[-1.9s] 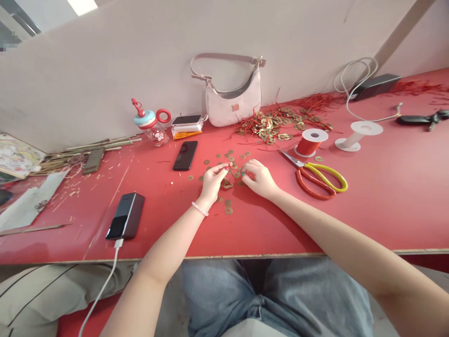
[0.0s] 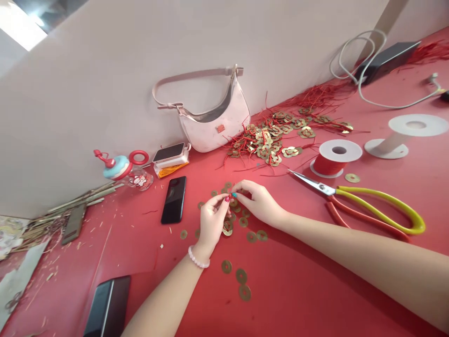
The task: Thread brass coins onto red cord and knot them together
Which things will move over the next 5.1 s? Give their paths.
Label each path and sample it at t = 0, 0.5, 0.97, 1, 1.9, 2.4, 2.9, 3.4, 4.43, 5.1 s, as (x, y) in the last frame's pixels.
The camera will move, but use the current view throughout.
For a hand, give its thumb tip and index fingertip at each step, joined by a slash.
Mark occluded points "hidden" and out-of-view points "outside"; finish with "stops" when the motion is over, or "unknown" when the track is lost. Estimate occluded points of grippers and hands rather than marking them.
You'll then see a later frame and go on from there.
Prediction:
left hand: (229, 198)/(230, 196) (232, 202)/(233, 199) (234, 206)/(237, 203) (234, 206)/(237, 203) (229, 202)/(228, 200) (228, 202)/(227, 199) (235, 207)/(237, 205) (233, 206)/(233, 203) (231, 205)/(232, 200) (231, 204)/(230, 199)
right hand: (237, 194)/(234, 195) (241, 191)/(238, 193) (244, 189)/(240, 190) (244, 189)/(240, 190) (238, 201)/(235, 205) (239, 203)/(240, 209) (235, 198)/(234, 199) (239, 195)/(239, 198) (239, 198)/(233, 199) (240, 202)/(236, 203)

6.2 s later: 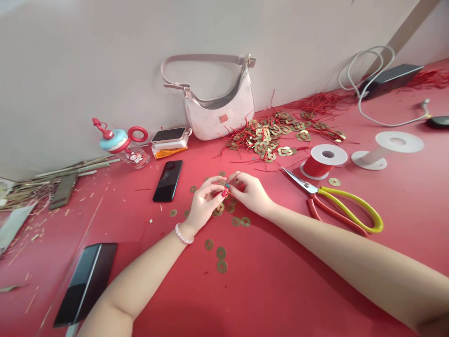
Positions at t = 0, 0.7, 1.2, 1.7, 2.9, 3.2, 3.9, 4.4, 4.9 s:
red cord strung with brass coins: (224, 196) (218, 194) (217, 195) (219, 193) (233, 193) (232, 194) (220, 194) (217, 193) (221, 194)
left hand: (225, 193)/(227, 193) (217, 185)/(219, 182) (217, 185)/(218, 182) (218, 187)/(220, 184) (231, 197)/(234, 197) (231, 200)/(235, 200) (219, 187)/(220, 182) (215, 183)/(216, 179) (221, 188)/(224, 186)
right hand: (230, 187)/(228, 187) (228, 187)/(227, 192) (227, 198)/(227, 201) (226, 192)/(226, 195) (232, 175)/(236, 180) (229, 180)/(232, 185) (233, 188)/(225, 178) (236, 188)/(229, 185) (228, 183)/(226, 187)

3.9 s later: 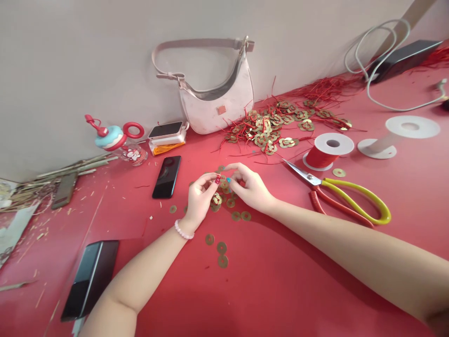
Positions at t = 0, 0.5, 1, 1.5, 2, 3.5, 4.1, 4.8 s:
red cord strung with brass coins: (219, 189) (216, 188) (221, 189) (222, 190) (225, 190) (221, 190) (217, 193) (218, 207)
left hand: (218, 181)/(219, 177) (214, 178)/(215, 174) (220, 183)/(223, 180) (222, 184)/(224, 179) (226, 187)/(228, 185) (220, 184)/(220, 182) (218, 186)/(216, 183) (214, 206)/(220, 201)
right hand: (232, 182)/(224, 172) (235, 182)/(229, 180) (227, 177)/(225, 182) (227, 179)/(227, 181) (229, 177)/(229, 179) (230, 186)/(230, 190) (228, 193)/(220, 191) (231, 209)/(222, 207)

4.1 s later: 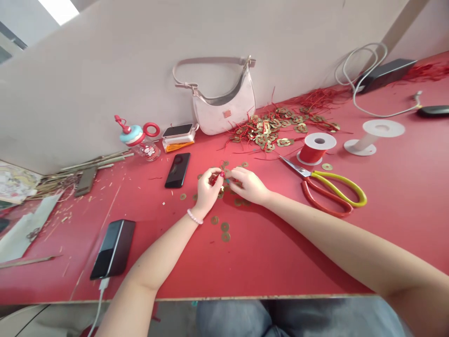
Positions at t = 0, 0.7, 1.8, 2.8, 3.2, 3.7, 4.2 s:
red cord strung with brass coins: (222, 182) (223, 192) (229, 195) (231, 199) (231, 199) (222, 194) (224, 195)
left hand: (223, 175)/(222, 173) (220, 192)/(224, 188) (226, 197)/(231, 193) (230, 201)/(233, 197) (228, 200)/(231, 199) (220, 190)/(224, 187) (221, 192)/(225, 189)
right hand: (232, 181)/(225, 180) (234, 193)/(226, 192) (234, 193)/(231, 194) (238, 192)/(234, 195) (236, 191)/(233, 193) (233, 202)/(226, 198) (232, 198)/(231, 201)

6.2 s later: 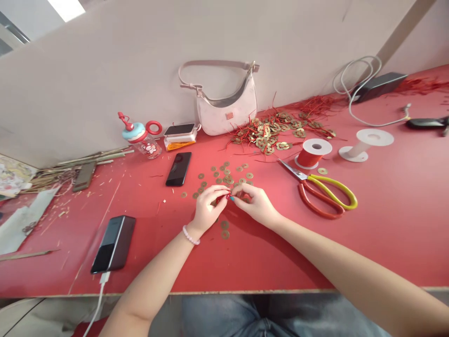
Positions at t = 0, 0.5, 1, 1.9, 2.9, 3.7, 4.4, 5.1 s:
red cord strung with brass coins: (229, 197) (233, 196) (239, 197) (230, 194) (225, 191) (225, 192) (231, 197) (236, 199)
left hand: (226, 196)/(231, 193) (228, 197)/(233, 195) (235, 204)/(241, 203) (227, 195)/(230, 194) (223, 192)/(227, 188) (221, 192)/(225, 188) (228, 197)/(233, 196) (231, 202)/(237, 200)
right hand: (235, 198)/(233, 198) (235, 195)/(233, 195) (242, 183)/(242, 185) (236, 192)/(234, 186) (241, 199)/(228, 190) (243, 202)/(225, 191) (237, 195)/(233, 195) (239, 191)/(238, 194)

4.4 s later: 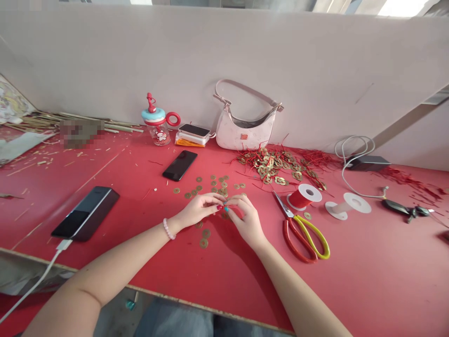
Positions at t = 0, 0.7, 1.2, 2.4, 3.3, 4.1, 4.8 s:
left hand: (220, 207)/(225, 208) (221, 212)/(227, 213) (221, 212)/(224, 214) (214, 199)/(216, 196) (219, 210)/(223, 209) (220, 209)/(225, 208) (223, 216)/(227, 215)
right hand: (229, 208)/(225, 207) (232, 205)/(230, 208) (234, 205)/(232, 207) (228, 211)/(222, 208) (231, 208)/(225, 208) (229, 209)/(224, 210) (236, 202)/(234, 202)

